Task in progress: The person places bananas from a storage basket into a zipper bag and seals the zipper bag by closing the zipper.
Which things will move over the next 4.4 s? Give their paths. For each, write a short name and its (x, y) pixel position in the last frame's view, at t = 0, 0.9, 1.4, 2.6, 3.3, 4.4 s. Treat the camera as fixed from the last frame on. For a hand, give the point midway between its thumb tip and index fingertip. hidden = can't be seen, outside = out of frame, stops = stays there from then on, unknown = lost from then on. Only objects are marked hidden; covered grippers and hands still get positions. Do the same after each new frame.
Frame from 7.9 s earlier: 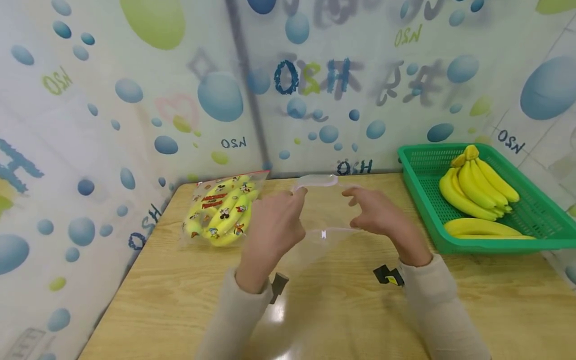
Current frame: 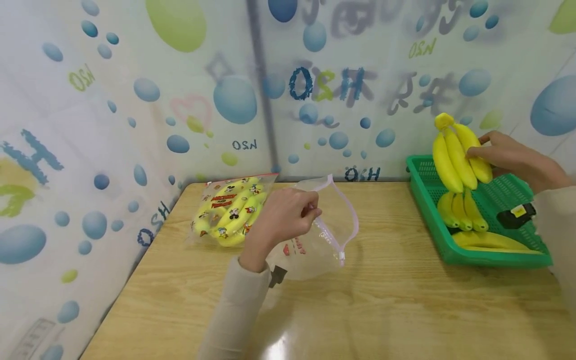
banana bunch with wide yellow crown: (458, 155) (370, 179) (341, 199) (319, 222) (299, 240) (299, 241)
right hand: (465, 149) (379, 164) (352, 187) (330, 204) (315, 208) (348, 196)

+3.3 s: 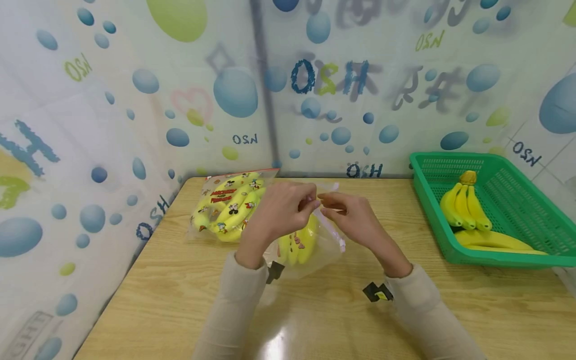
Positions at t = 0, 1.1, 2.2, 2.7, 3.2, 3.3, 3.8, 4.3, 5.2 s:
bunch of three yellow bananas: (464, 205) (464, 205) (464, 205) (470, 197) (475, 189) (476, 184) (461, 165) (421, 162) (343, 194)
right hand: (316, 205) (350, 194) unknown

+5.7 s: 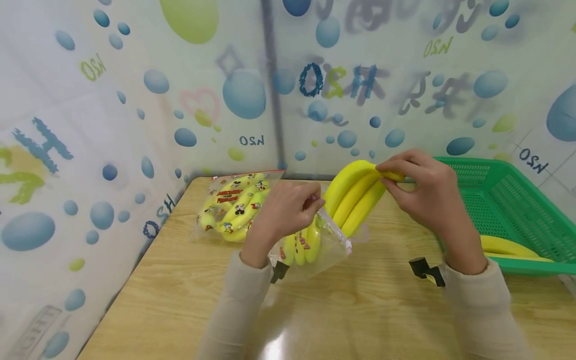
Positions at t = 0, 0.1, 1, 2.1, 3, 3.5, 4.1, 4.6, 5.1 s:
banana bunch with wide yellow crown: (302, 242) (302, 242) (299, 244) (292, 247) (288, 249) (285, 249) hidden hidden hidden
bunch of three yellow bananas: (354, 197) (354, 198) (344, 211) (322, 237) (313, 246) (307, 248) stops
right hand: (378, 176) (376, 178) (359, 199) (324, 212) (314, 207) (313, 206) (312, 208) (315, 211) (335, 210)

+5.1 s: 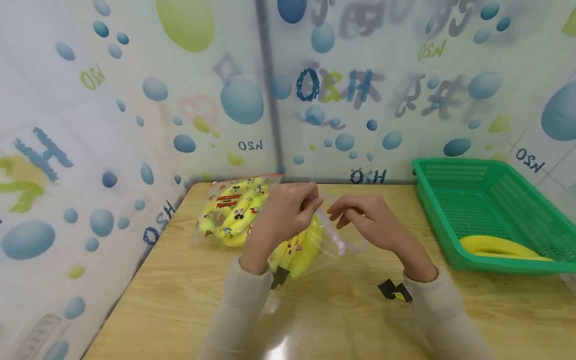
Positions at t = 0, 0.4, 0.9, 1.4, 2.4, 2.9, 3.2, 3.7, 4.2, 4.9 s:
single yellow banana: (499, 244) (499, 244) (499, 244) (499, 244) (493, 240) (495, 227) (488, 211) (474, 177) (399, 178) (343, 199)
right hand: (333, 212) (378, 199) (453, 205) (473, 236) (468, 241) (471, 226) unknown

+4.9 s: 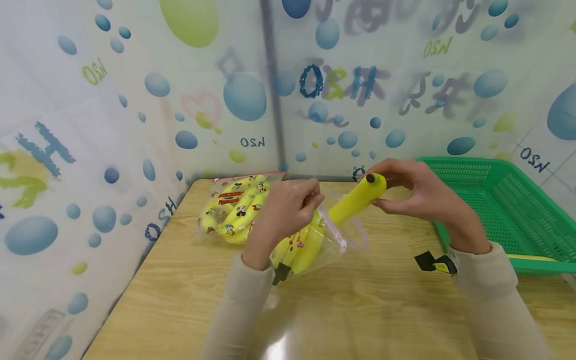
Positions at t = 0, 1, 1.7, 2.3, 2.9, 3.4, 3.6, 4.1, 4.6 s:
single yellow banana: (354, 201) (338, 211) (330, 213) (319, 222) stops
right hand: (366, 193) (340, 204) (327, 204) (320, 206) (316, 199) (314, 201) (316, 203) (318, 205) (322, 210)

